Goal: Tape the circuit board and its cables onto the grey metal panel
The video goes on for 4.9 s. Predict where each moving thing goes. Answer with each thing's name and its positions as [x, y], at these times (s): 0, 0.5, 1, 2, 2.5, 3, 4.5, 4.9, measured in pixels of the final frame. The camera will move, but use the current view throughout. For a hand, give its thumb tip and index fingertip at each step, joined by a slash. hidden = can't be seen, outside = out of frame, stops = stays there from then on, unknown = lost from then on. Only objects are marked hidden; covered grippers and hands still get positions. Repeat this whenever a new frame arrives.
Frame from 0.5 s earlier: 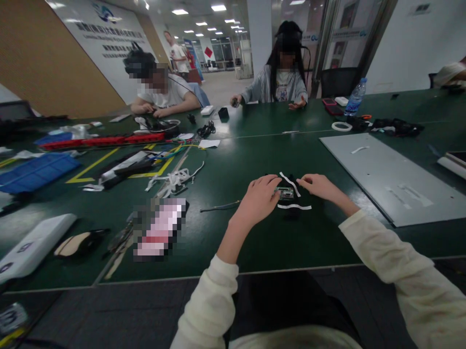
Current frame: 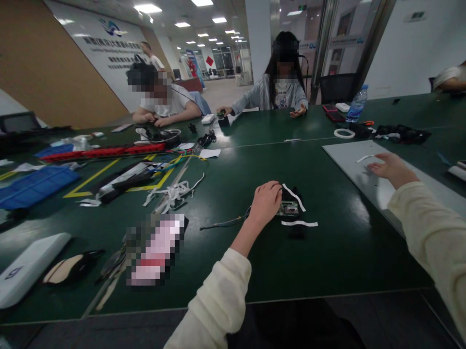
circuit board in black frame with cables: [288, 207] [288, 207] [288, 207] [288, 207] [290, 207] [290, 207] [287, 191] [292, 199]
grey metal panel: [400, 190] [400, 190] [400, 190] [394, 185] [396, 184] [389, 185] [302, 211] [293, 214]
white tape strip: [365, 158] [354, 163] [286, 170] [270, 204] [269, 205] [270, 205] [260, 194] [270, 199]
white tape strip: [299, 223] [299, 223] [299, 223] [299, 223] [300, 223] [301, 224] [303, 208] [306, 214]
left hand: [281, 191]/[284, 188] [288, 199]/[291, 195] [288, 199]/[291, 196] [291, 203]/[289, 195] [294, 219]/[290, 196] [294, 222]/[289, 195] [290, 206]/[283, 178] [295, 213]/[288, 188]
right hand: [368, 152]/[366, 152] [364, 147]/[358, 148] [299, 174]/[294, 171] [343, 168]/[351, 160] [352, 174]/[361, 173] [344, 179]/[351, 175] [307, 239]/[291, 225] [334, 197]/[329, 189]

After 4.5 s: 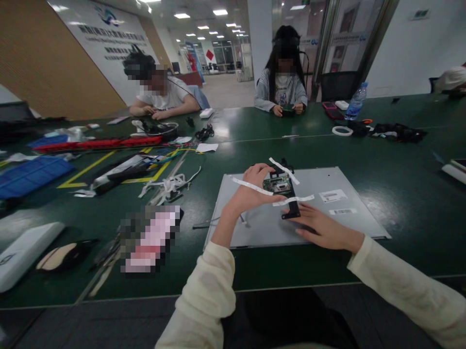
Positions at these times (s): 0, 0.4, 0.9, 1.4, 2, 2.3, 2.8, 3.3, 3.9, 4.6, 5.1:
circuit board in black frame with cables: [280, 185] [286, 193] [295, 195] stops
white tape strip: [253, 186] [263, 192] [276, 194] [274, 195] [276, 196] [276, 196] [276, 196] [276, 188] stops
white tape strip: [293, 200] [297, 206] [308, 210] stops
left hand: [284, 199]/[277, 173] [289, 207]/[282, 183] [299, 211]/[290, 186] [298, 209]/[289, 185] [300, 207]/[291, 185] [302, 207]/[290, 185] [301, 204]/[290, 185] [292, 185]/[292, 178] [292, 185]/[294, 181] [291, 187]/[294, 178] [292, 186]/[296, 184]
right hand: [299, 233]/[284, 219] [328, 192]/[324, 185] [326, 194]/[324, 184] [326, 194]/[324, 185] [327, 195]/[324, 185] [327, 195]/[324, 185] [327, 195]/[323, 185] [315, 196]/[307, 184] [309, 207]/[303, 192] [316, 200]/[309, 191] [312, 207]/[302, 198]

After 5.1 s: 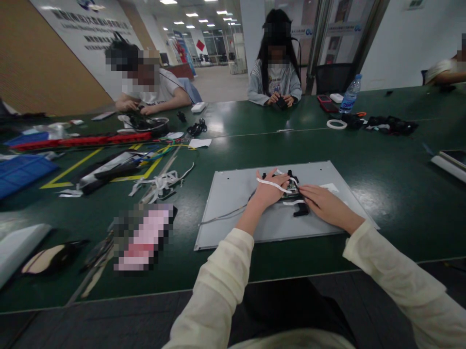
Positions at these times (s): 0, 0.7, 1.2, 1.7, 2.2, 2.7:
white tape strip: [273, 184] [273, 185] [282, 189] [283, 196] [284, 202] [281, 201]
white tape strip: [294, 203] [298, 204] [310, 200] [314, 198] [308, 203] [309, 205]
left hand: [286, 181]/[290, 179] [289, 179]/[292, 175] [304, 187]/[306, 187] [300, 193]/[296, 200] [298, 200]/[290, 203] [293, 202]/[285, 204]
right hand: [306, 201]/[296, 193] [305, 199]/[305, 200] [308, 197]/[309, 200] [310, 192]/[311, 199] [307, 198]/[311, 201] [315, 198]/[315, 194]

